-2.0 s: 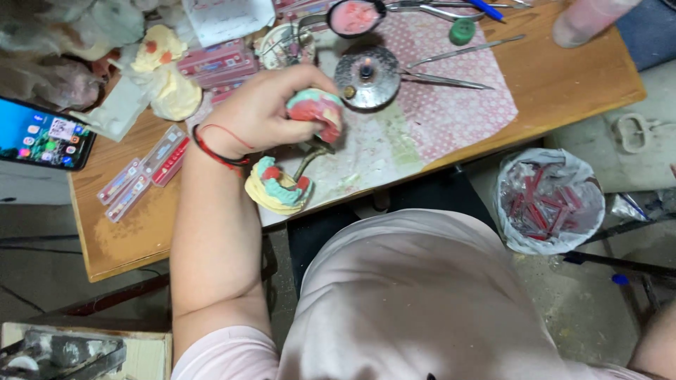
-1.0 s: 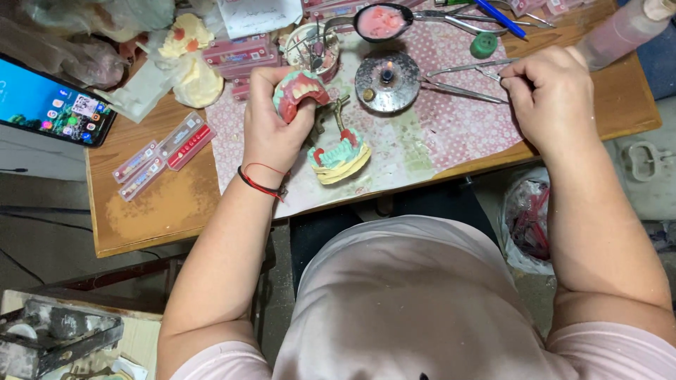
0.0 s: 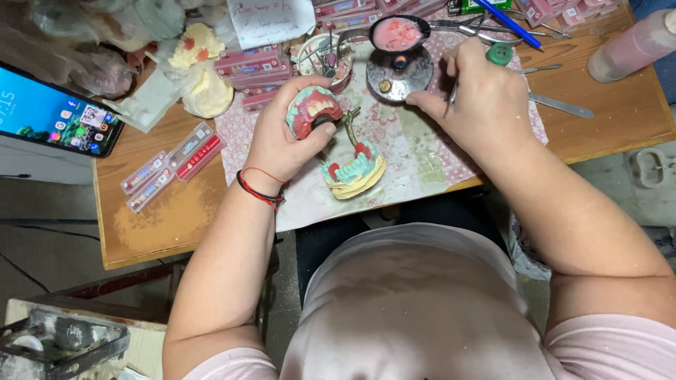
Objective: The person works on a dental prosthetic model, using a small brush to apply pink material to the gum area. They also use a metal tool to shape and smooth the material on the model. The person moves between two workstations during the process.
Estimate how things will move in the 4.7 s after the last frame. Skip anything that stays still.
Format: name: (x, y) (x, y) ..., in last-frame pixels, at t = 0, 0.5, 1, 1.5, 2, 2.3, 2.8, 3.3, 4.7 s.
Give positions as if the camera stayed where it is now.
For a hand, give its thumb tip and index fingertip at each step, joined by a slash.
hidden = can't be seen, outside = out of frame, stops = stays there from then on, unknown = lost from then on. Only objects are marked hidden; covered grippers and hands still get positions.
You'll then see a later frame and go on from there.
dental model on hinged articulator: (334, 139) (333, 139) (365, 137) (374, 129) stops
metal wax spatula: (454, 93) (488, 63) (465, 65) (469, 63) (468, 67) (476, 48) (462, 50) (460, 42) (467, 61)
left hand: (332, 127)/(328, 86) (332, 130)/(326, 84) (364, 130)/(356, 86) (376, 126)/(366, 86) (372, 128)/(360, 88) (368, 125)/(357, 86) stops
right hand: (412, 99)/(459, 71) (469, 46)/(451, 54) (467, 57)/(449, 55) (470, 57)/(459, 53) (469, 60)/(461, 60) (486, 36)/(476, 41) (467, 37)/(456, 46) (473, 28)/(462, 35) (470, 55)/(460, 52)

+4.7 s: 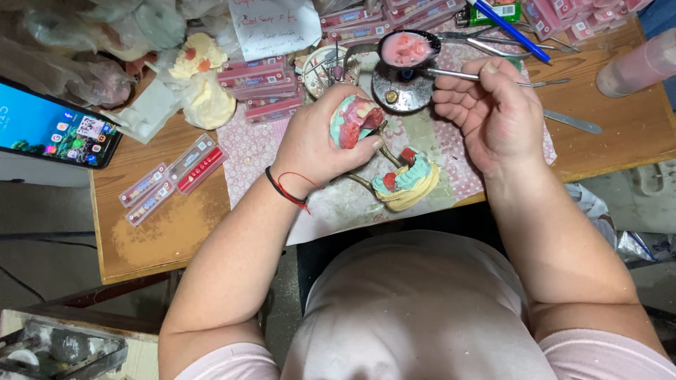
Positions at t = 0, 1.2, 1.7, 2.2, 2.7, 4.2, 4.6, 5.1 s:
metal wax spatula: (477, 78) (452, 121) (452, 148) (426, 164) (477, 125) (469, 55) (469, 53) (474, 62)
left hand: (377, 143)/(363, 100) (383, 153)/(371, 113) (383, 148)/(371, 119) (377, 150)/(365, 121) (384, 149)/(367, 117) stops
right hand: (480, 72)/(470, 68) (466, 107)/(449, 112) (458, 150)/(447, 142) (429, 173)/(422, 162) (462, 122)/(453, 113) (487, 41)/(469, 46) (489, 39)/(466, 44) (493, 46)/(476, 54)

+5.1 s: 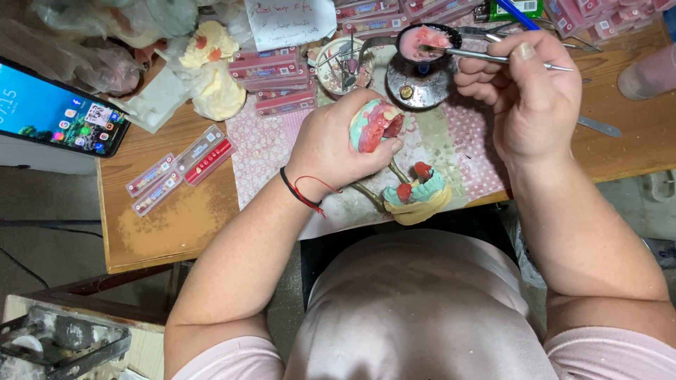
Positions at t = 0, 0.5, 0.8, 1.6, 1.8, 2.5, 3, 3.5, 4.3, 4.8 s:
metal wax spatula: (496, 59) (499, 60) (494, 61) (489, 59) (487, 55) (491, 72) (494, 72) (498, 100) (480, 150) (478, 155)
right hand: (518, 43)/(498, 50) (519, 44)/(504, 50) (508, 52)/(494, 52) (506, 45)/(490, 49) (508, 41)/(485, 46) (510, 64)/(491, 63) (511, 64)/(492, 63) (524, 88)/(499, 91) (496, 152)/(478, 145) (496, 163)/(476, 152)

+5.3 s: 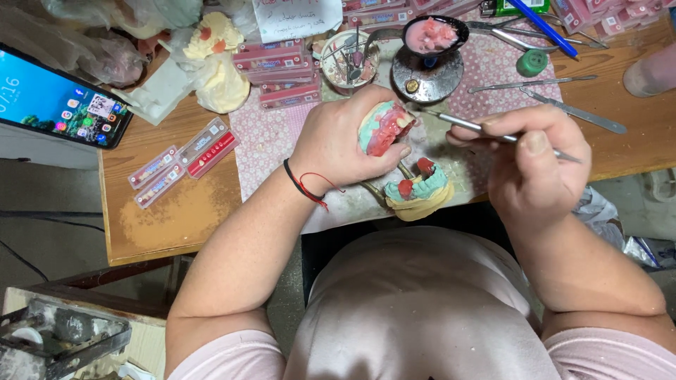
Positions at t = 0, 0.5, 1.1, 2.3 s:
metal wax spatula: (499, 135) (480, 129) (478, 138) (471, 158)
right hand: (523, 132)/(494, 129) (510, 126)/(481, 122) (503, 135)/(473, 131) (474, 161)/(451, 148)

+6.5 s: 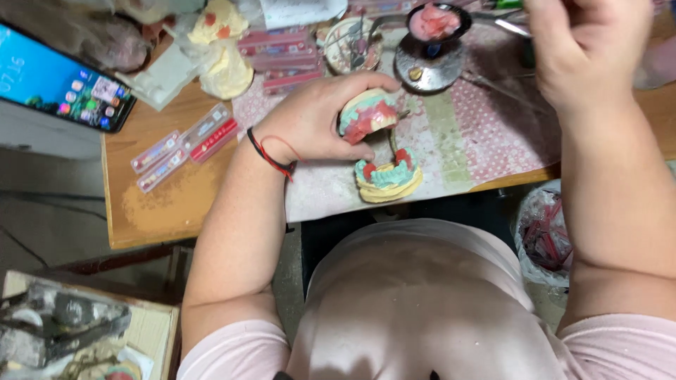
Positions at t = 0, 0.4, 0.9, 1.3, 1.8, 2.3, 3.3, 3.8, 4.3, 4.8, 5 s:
dental model on hinged articulator: (378, 142) (374, 140) (374, 140) (374, 140) (374, 140) (374, 140) (374, 140) (373, 144) (389, 153) stops
metal wax spatula: (509, 26) (496, 94) stops
small artificial tooth: hidden hidden hidden hidden (388, 121) (408, 87) (437, 89) (415, 112) (392, 157) stops
left hand: (370, 155)/(392, 87) (256, 123)/(254, 81) (260, 132)/(261, 130) (262, 128)/(256, 132) (381, 128)/(384, 124) (405, 90)/(395, 105) (310, 60)/(286, 46) (379, 148)/(386, 90) (392, 160)/(405, 100) stops
right hand: outside/(549, 24) (506, 109)/(508, 82) (489, 110)/(487, 98) (494, 115)/(481, 109) (370, 139)/(389, 128) (404, 98)/(412, 95) (432, 86)/(444, 83) (422, 112)/(427, 112) (402, 155)/(401, 155) (397, 155)/(397, 159) (396, 157)/(396, 161)

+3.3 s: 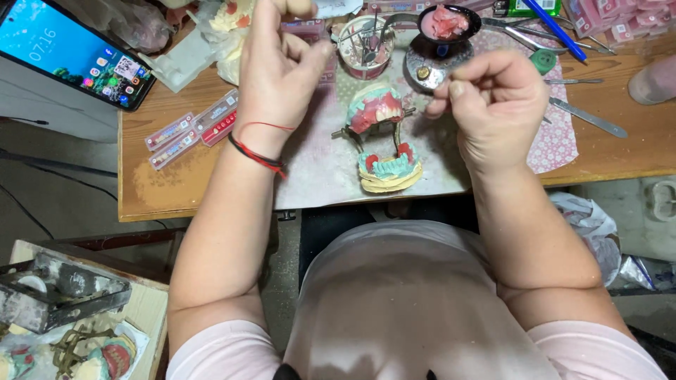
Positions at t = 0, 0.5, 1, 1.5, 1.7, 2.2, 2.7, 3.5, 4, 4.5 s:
dental model on hinged articulator: (382, 135) (383, 132) (397, 141) (396, 141) (397, 140) (395, 137) (380, 129) (389, 133) stops
small artificial tooth: (452, 78) (428, 100) (403, 142) (402, 141) (402, 140) (399, 129) (399, 129) hidden hidden hidden
left hand: (330, 41)/(308, 25) (390, 135)/(402, 78) (402, 149)/(420, 88) (400, 148)/(420, 87) (399, 148)/(422, 88) (393, 142)/(415, 82) (377, 132)/(371, 86) (386, 135)/(382, 127) stops
right hand: (447, 76)/(459, 73) (436, 100)/(440, 101) (413, 140)/(412, 141) (408, 140)/(408, 144) (407, 143)/(407, 147) (412, 135)/(423, 133) (388, 124)/(390, 84) (393, 128)/(394, 95) stops

